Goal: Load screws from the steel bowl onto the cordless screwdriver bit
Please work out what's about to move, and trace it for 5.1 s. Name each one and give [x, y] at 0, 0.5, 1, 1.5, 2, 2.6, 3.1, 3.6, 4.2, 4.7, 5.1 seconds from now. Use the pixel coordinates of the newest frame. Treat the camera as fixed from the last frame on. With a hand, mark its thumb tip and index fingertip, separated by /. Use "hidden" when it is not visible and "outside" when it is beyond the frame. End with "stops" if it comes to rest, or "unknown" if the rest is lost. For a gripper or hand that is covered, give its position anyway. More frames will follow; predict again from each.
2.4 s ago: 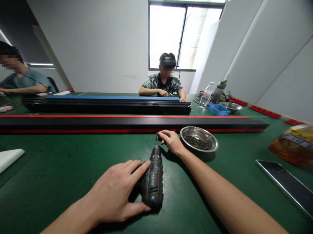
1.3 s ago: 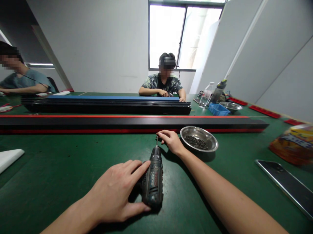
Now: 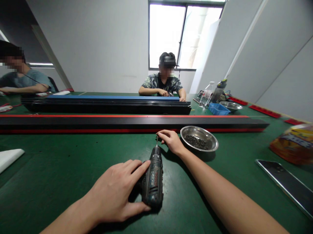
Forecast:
black cordless screwdriver: [154, 180] [154, 180] [154, 180] [154, 180] [154, 180] [154, 180] [154, 180] [153, 180] [154, 180] [154, 180] [153, 173]
left hand: [147, 206]/[152, 164] [147, 205]/[151, 164] [147, 205]/[151, 164] [147, 206]/[151, 164] [147, 205]/[151, 164] [147, 205]/[151, 163] [148, 205]/[152, 164] [147, 205]/[152, 164] [148, 205]/[152, 163] [148, 205]/[152, 163] [149, 195]/[150, 159]

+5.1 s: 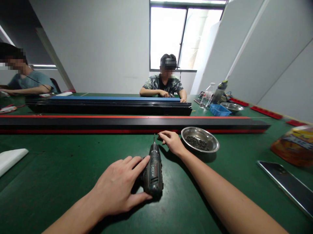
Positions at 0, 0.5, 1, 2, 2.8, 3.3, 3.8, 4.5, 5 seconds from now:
black cordless screwdriver: [154, 173] [152, 165] [152, 166] [152, 167] [154, 173] stops
left hand: [150, 194]/[150, 159] [148, 184]/[147, 155] [146, 184]/[147, 155] [147, 183]/[149, 155] [147, 195]/[151, 161] stops
right hand: [159, 134]/[157, 136] [158, 135]/[157, 136] [159, 136]/[156, 137] [159, 138]/[156, 138] [185, 127]/[194, 136] [183, 131]/[197, 138] stops

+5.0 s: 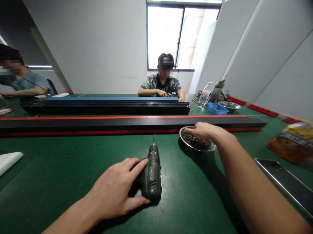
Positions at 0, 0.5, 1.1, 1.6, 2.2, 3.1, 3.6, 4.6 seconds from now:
left hand: [147, 196]/[149, 162] [147, 196]/[149, 162] [147, 196]/[149, 162] [146, 196]/[149, 162] [147, 197]/[149, 162] [146, 201]/[150, 164] stops
right hand: [184, 130]/[193, 138] [184, 130]/[193, 138] [188, 139]/[189, 138] [189, 137]/[189, 136] [189, 136]/[188, 135] [158, 135]/[157, 137] stops

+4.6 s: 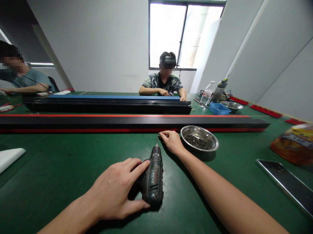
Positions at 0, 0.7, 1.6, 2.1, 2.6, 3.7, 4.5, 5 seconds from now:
black cordless screwdriver: [154, 178] [154, 178] [154, 179] [154, 179] [154, 178] [151, 164] [152, 166] [152, 171]
small dark screw: [158, 135] [158, 135] [158, 135] [158, 135] [158, 135] [151, 132] hidden hidden
left hand: [146, 201]/[150, 164] [146, 203]/[151, 164] [146, 203]/[151, 164] [145, 202]/[151, 164] [146, 203]/[151, 164] [147, 183]/[148, 155] [147, 183]/[148, 155] [145, 191]/[148, 159]
right hand: [159, 134]/[157, 135] [159, 134]/[156, 136] [162, 136]/[157, 134] [162, 136]/[157, 135] [162, 136]/[157, 135] [161, 137]/[157, 135] [170, 124]/[174, 133] [190, 125]/[197, 133]

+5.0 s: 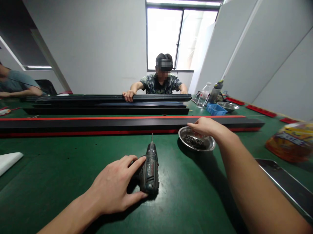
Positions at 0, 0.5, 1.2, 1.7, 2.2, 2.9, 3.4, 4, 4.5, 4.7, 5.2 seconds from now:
black cordless screwdriver: [150, 171] [152, 174] [151, 173] [151, 173] [151, 173] [152, 175] [153, 176] [145, 165] [152, 175] [154, 179] [155, 179]
small dark screw: hidden hidden hidden hidden [182, 125] [158, 131] [158, 136] stops
left hand: [144, 190]/[146, 160] [145, 194]/[148, 162] [145, 194]/[148, 162] [144, 194]/[147, 162] [144, 194]/[147, 162] [145, 197]/[149, 162] [148, 197]/[149, 162] [145, 180]/[141, 155] [146, 197]/[149, 162] [147, 203]/[151, 165] [147, 204]/[151, 164]
right hand: [187, 125]/[194, 134] [188, 140]/[188, 140] [189, 139]/[189, 140] [189, 136]/[188, 137] [185, 127]/[182, 129] [158, 132]/[157, 134] [158, 137]/[157, 137] [158, 138]/[156, 139] [160, 134]/[156, 133] [160, 136]/[154, 133] [160, 137]/[155, 134]

